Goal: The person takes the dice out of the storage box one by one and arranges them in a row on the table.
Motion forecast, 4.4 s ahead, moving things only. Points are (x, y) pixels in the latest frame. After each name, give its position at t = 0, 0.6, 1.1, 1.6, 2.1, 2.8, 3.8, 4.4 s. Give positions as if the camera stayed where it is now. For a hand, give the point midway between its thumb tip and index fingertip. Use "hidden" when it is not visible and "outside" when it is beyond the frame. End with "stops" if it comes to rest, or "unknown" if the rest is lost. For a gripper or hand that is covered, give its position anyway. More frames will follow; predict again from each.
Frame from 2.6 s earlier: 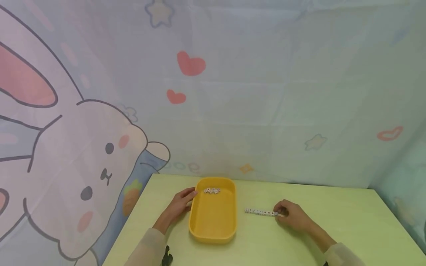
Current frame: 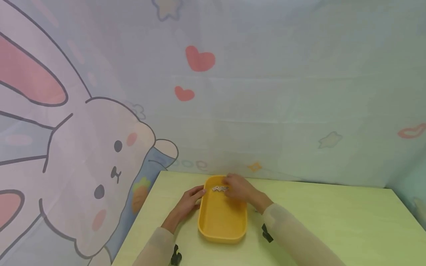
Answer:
small white die: hidden hidden hidden hidden hidden (230, 186) (289, 205) (291, 214)
right hand: (223, 185) (225, 187) (225, 188) (227, 191) (227, 192) (228, 183) (282, 202) (284, 210)

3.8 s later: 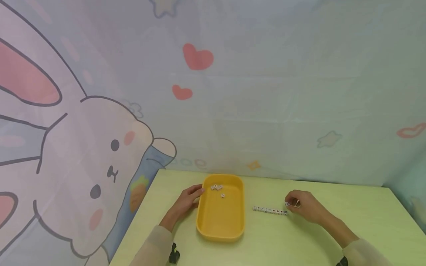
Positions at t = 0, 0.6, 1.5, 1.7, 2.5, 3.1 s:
small white die: (287, 204) (289, 213) stops
right hand: (280, 201) (282, 208) (279, 208) (274, 201) (230, 182) (219, 189)

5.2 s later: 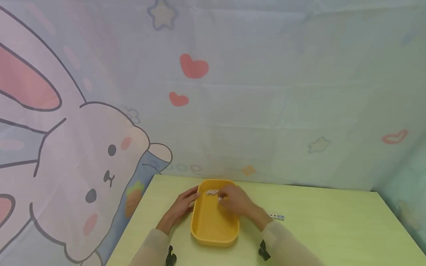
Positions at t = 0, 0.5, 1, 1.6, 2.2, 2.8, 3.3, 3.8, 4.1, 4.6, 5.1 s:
small white die: (220, 198) (248, 198) (279, 203) (287, 213) stops
right hand: (218, 195) (243, 195) (272, 200) (279, 209) (277, 210) (276, 211) (271, 198) (235, 185) (220, 184) (211, 185) (212, 189)

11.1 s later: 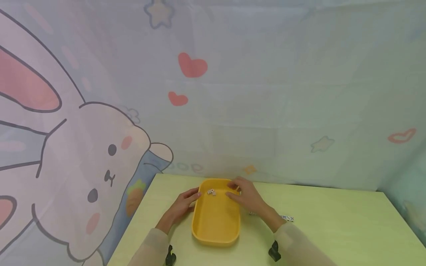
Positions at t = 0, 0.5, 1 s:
right hand: (224, 187) (211, 185) (211, 193)

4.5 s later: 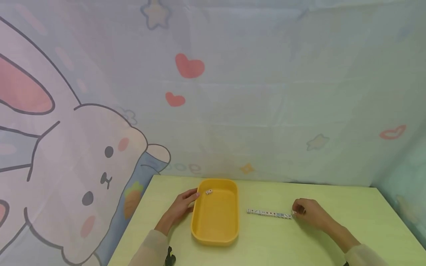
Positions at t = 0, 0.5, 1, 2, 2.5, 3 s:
right hand: (287, 208) (285, 212) (284, 214) (239, 193) (215, 185) (209, 185)

